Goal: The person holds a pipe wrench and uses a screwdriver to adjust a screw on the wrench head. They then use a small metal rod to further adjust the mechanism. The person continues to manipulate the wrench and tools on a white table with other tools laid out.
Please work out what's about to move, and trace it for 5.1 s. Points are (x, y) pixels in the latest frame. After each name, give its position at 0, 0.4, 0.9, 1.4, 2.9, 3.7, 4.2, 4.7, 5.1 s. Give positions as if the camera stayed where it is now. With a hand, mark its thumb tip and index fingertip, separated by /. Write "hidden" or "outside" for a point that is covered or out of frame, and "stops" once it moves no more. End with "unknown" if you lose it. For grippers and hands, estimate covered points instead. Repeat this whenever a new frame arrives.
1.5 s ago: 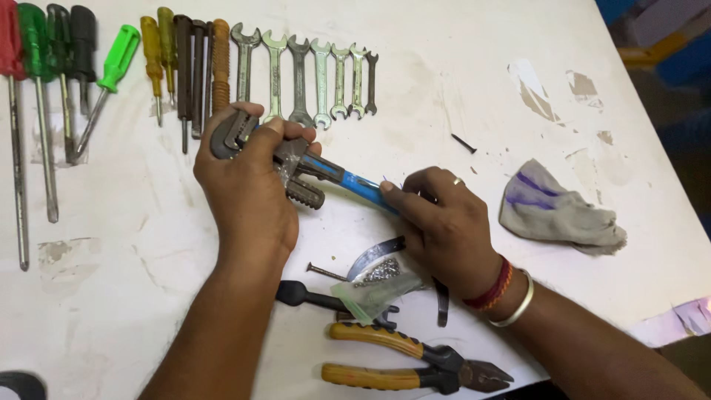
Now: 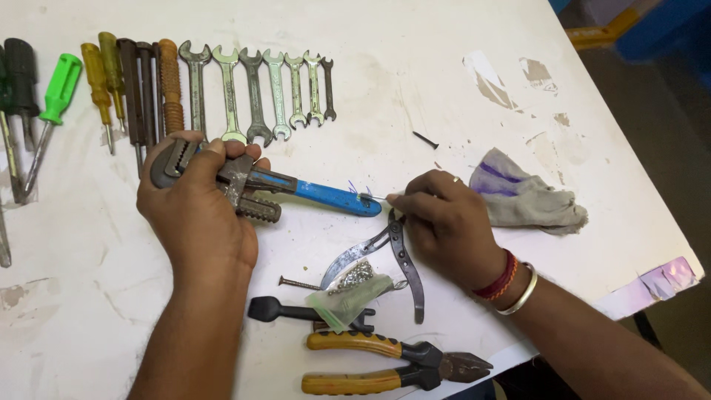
small thin metal rod: (378, 199) (375, 200) (378, 201) (356, 195) (372, 198) (373, 199) (372, 202) (378, 206) (384, 190)
left hand: (217, 148)/(196, 135) (217, 151)/(194, 137) (216, 153)/(198, 140) (221, 155)/(200, 142) (218, 154)/(197, 141) (217, 152)/(198, 139) (218, 152)/(199, 139) (218, 152)/(200, 137) (208, 130)/(202, 124)
right hand: (412, 209)/(395, 206) (397, 210)/(392, 213) (403, 209)/(391, 210) (387, 212)/(372, 204) (410, 208)/(389, 205) (405, 207)/(387, 205) (412, 209)/(390, 207) (412, 212)/(393, 212) (410, 195)/(398, 192)

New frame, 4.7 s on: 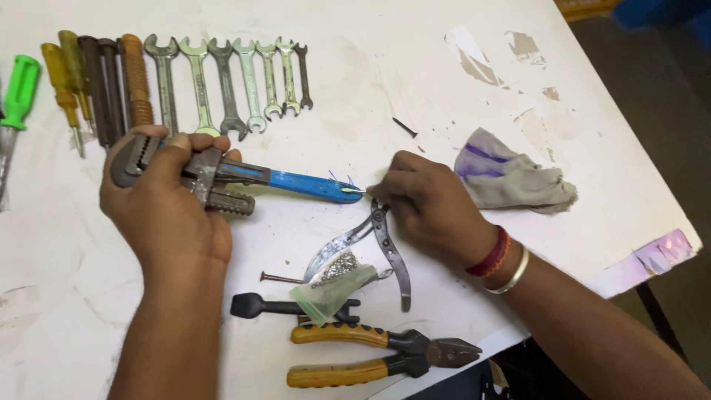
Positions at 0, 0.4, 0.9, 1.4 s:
pipe wrench with blue handle: (230, 172) (231, 162) (241, 168) (229, 187)
small thin metal rod: (358, 191) (362, 174) (344, 183) hidden
left hand: (179, 142)/(158, 127) (161, 119)/(158, 113) (158, 153)/(185, 117) (172, 167)/(189, 163)
right hand: (393, 196)/(373, 197) (389, 178)/(377, 175) (353, 197)/(349, 184) (359, 199)/(340, 178)

